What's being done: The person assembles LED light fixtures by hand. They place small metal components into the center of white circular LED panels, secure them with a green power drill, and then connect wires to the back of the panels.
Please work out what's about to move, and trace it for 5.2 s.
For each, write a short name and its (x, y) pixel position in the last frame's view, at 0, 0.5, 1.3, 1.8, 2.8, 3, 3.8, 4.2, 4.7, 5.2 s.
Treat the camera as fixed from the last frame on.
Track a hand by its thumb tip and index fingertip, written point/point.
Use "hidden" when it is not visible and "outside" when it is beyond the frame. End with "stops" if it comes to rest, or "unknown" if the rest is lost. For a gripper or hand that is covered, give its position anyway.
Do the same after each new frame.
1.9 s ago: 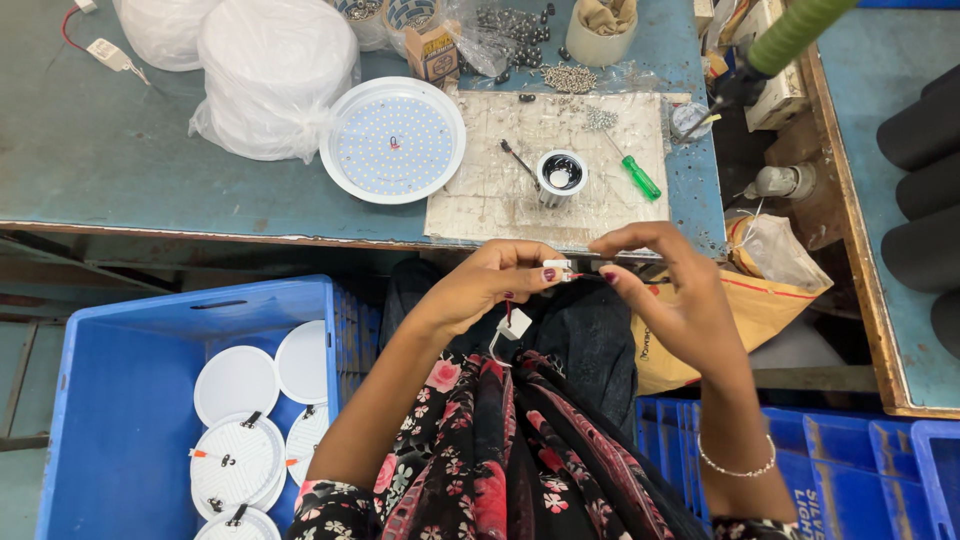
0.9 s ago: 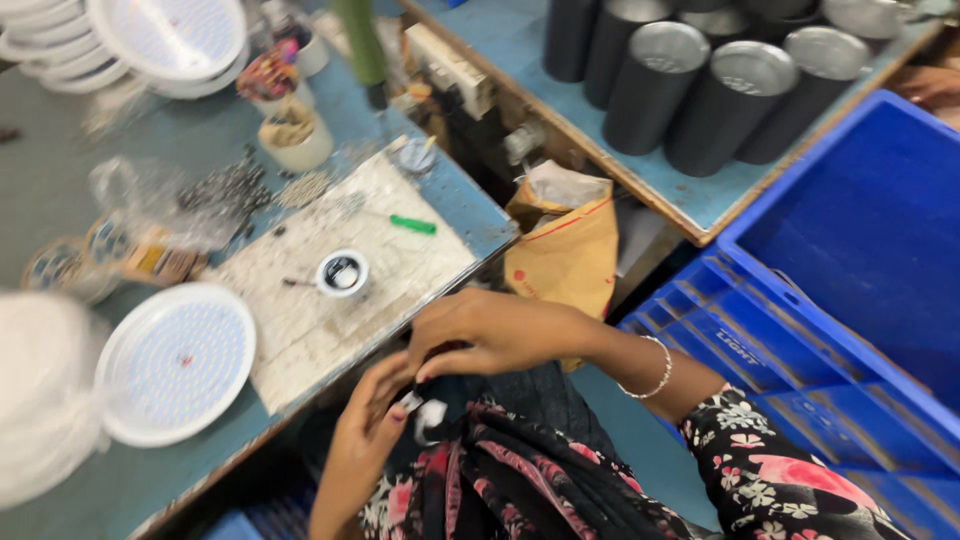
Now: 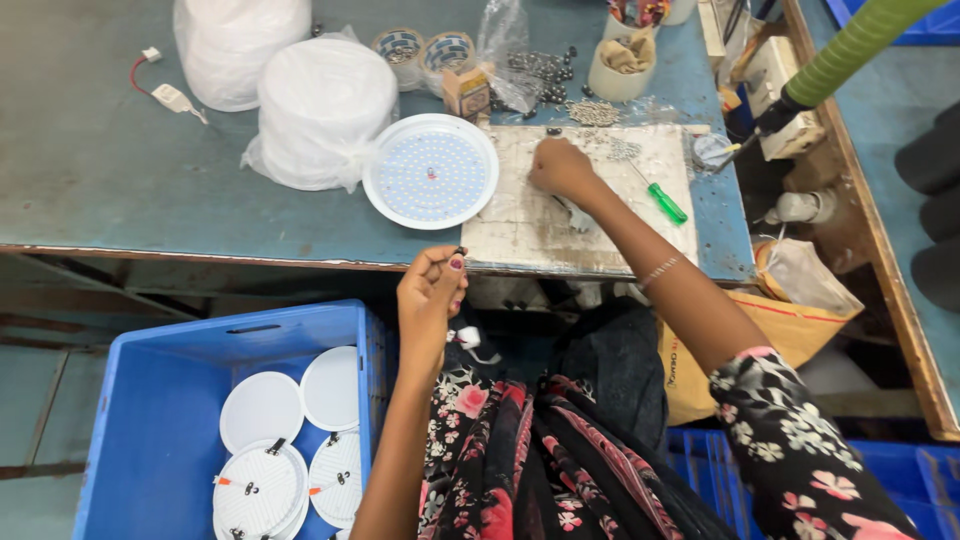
small round white LED spotlight with black cable: (579, 214) (595, 196) (616, 305) (644, 365) (674, 437) (690, 419) hidden hidden outside outside
small white LED driver with wires and connector: (470, 337) (466, 323) (522, 347) (561, 384) (646, 464) (632, 436) (601, 374) (627, 391) (655, 449) hidden
left hand: (458, 260)/(462, 254) (489, 237)/(497, 229) (565, 290)/(570, 277) (596, 351)/(603, 332) (654, 426)/(659, 418) (637, 407)/(649, 398) (592, 403)/(592, 395) (636, 455)/(648, 453) (674, 527)/(688, 524) outside
right hand: (535, 173)/(541, 171) (586, 147)/(587, 139) (608, 287)/(596, 269) (636, 349)/(627, 331) (680, 432)/(668, 414) (676, 425)/(671, 410) (677, 418)/(671, 403) (697, 492)/(690, 477) outside outside

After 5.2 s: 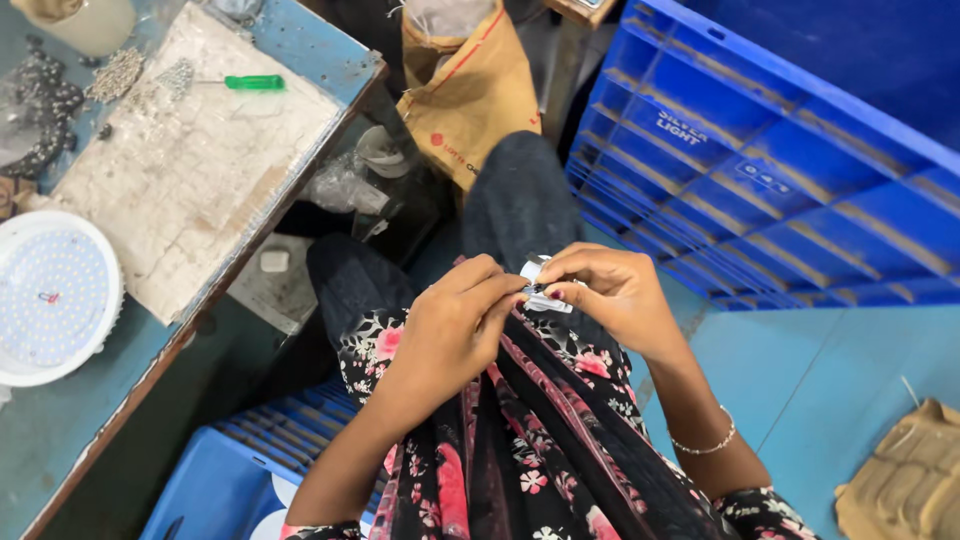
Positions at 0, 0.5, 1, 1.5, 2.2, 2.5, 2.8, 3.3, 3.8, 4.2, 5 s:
small round white LED spotlight with black cable: (543, 287) (555, 259) (572, 243) (573, 223) (553, 237) (552, 222) (552, 233) (554, 234) (552, 241) (555, 239) (556, 231)
left hand: (516, 299)/(521, 283) (532, 270)/(532, 259) (549, 246)/(549, 235) (545, 231)/(545, 221) (524, 233)/(523, 222) (540, 241)/(540, 238) (538, 245)/(542, 247) (543, 253)/(537, 258) (542, 257)/(536, 260) (500, 218)/(505, 219) (533, 262)/(528, 260)
right hand: (554, 292)/(543, 278) (564, 272)/(557, 257) (578, 248)/(571, 235) (576, 236)/(568, 223) (564, 238)/(559, 224) (567, 242)/(567, 229) (566, 245)/(568, 237) (569, 251)/(568, 245) (567, 256)/(565, 250) (575, 250)/(576, 239) (566, 262)/(561, 253)

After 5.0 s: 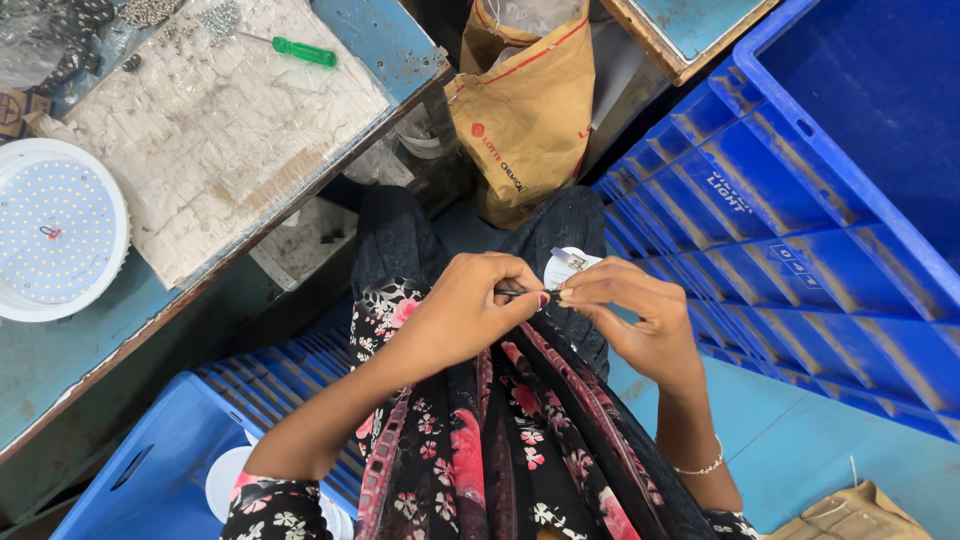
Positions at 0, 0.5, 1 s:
small round white LED spotlight with black cable: (570, 272) (568, 281) (557, 295)
left hand: (540, 301)/(535, 295) (548, 286)/(546, 272) (540, 284)/(537, 277)
right hand: (574, 305)/(571, 297) (576, 288)/(576, 276) (563, 289)/(564, 283)

